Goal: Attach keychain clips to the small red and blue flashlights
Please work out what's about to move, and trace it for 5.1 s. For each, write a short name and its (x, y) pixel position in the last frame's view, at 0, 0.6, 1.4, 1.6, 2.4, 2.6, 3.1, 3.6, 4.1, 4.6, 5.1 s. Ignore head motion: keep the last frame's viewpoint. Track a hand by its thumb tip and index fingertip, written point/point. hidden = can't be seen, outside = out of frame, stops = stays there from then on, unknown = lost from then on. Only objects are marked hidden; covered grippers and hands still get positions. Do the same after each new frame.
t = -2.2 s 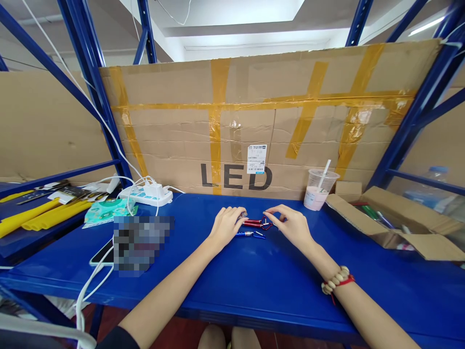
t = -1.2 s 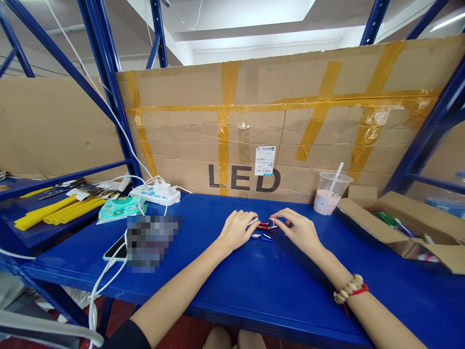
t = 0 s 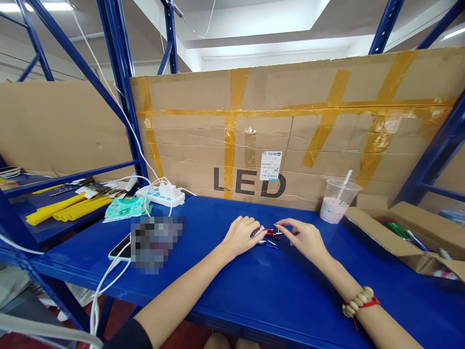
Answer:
left hand: (266, 231)/(256, 234) (259, 224)/(260, 225) (264, 230)/(262, 230) (265, 233)/(262, 231) (266, 232)/(260, 233) (265, 234)/(262, 234) (268, 238)/(268, 240) (268, 239)/(266, 244) (269, 236)/(273, 232) (262, 229)/(265, 228) (259, 226)/(262, 225)
right hand: (277, 225)/(276, 225) (277, 228)/(275, 229) (275, 227)/(275, 228) (276, 227)/(275, 229) (271, 228)/(272, 231) (271, 229)/(271, 233) (271, 235)/(274, 238) (275, 236)/(272, 245) (272, 234)/(276, 247) (270, 232)/(269, 231) (272, 233)/(268, 227)

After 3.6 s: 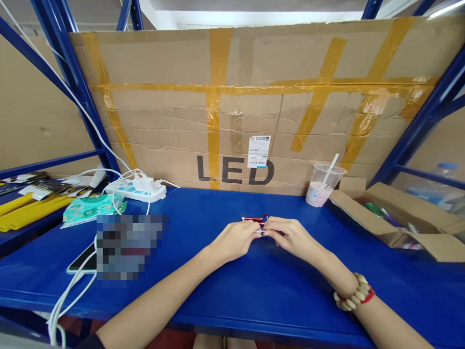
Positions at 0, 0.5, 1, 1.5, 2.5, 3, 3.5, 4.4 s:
left hand: (258, 232)/(256, 237) (259, 229)/(263, 224) (251, 221)/(254, 219) (248, 218)/(251, 217) (253, 222)/(254, 221) (253, 222)/(254, 221) (253, 222)/(254, 222) (251, 226)/(253, 224)
right hand: (265, 229)/(262, 237) (262, 227)/(267, 239) (260, 224)/(259, 222) (263, 226)/(258, 218) (264, 224)/(260, 220) (264, 224)/(259, 219) (264, 224)/(259, 220) (261, 226)/(257, 223)

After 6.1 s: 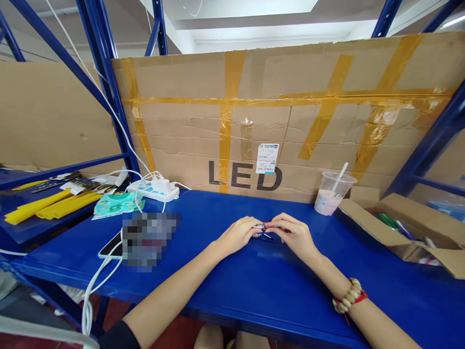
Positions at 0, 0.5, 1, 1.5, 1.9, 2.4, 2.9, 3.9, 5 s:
left hand: (260, 228)/(264, 228) (263, 237)/(267, 238) (261, 232)/(266, 230) (262, 231)/(266, 228) (262, 231)/(264, 232) (261, 234)/(267, 231) (256, 230)/(265, 227) (257, 224)/(261, 223) (261, 235)/(265, 233)
right hand: (270, 228)/(265, 226) (269, 232)/(269, 236) (264, 229)/(265, 230) (264, 227)/(266, 228) (267, 228)/(266, 233) (267, 230)/(265, 236) (263, 227)/(267, 241) (268, 224)/(264, 219) (269, 230)/(266, 231)

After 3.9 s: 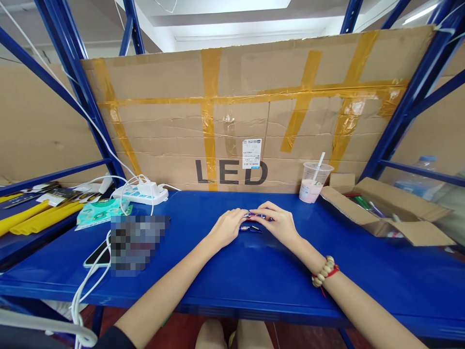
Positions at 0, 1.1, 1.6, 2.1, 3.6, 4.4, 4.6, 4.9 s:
left hand: (245, 217)/(248, 216) (248, 227)/(252, 225) (248, 225)/(248, 224) (247, 224)/(251, 222) (247, 226)/(251, 226) (246, 225)/(249, 225) (247, 225)/(249, 224) (247, 222)/(249, 220)
right hand: (254, 216)/(250, 212) (255, 222)/(253, 223) (254, 222)/(254, 223) (249, 223)/(251, 227) (253, 223)/(254, 225) (251, 222)/(254, 225) (252, 223)/(255, 225) (251, 217)/(253, 220)

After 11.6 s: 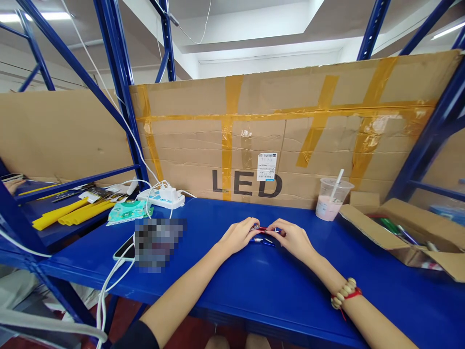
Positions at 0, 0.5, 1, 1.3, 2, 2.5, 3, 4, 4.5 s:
right hand: (268, 229)/(268, 232) (269, 222)/(268, 224) (271, 220)/(271, 222) (275, 219)/(273, 221) (275, 222)/(275, 224) (274, 224)/(275, 226) (278, 221)/(279, 223) (267, 231)/(267, 233) (268, 231)/(268, 233)

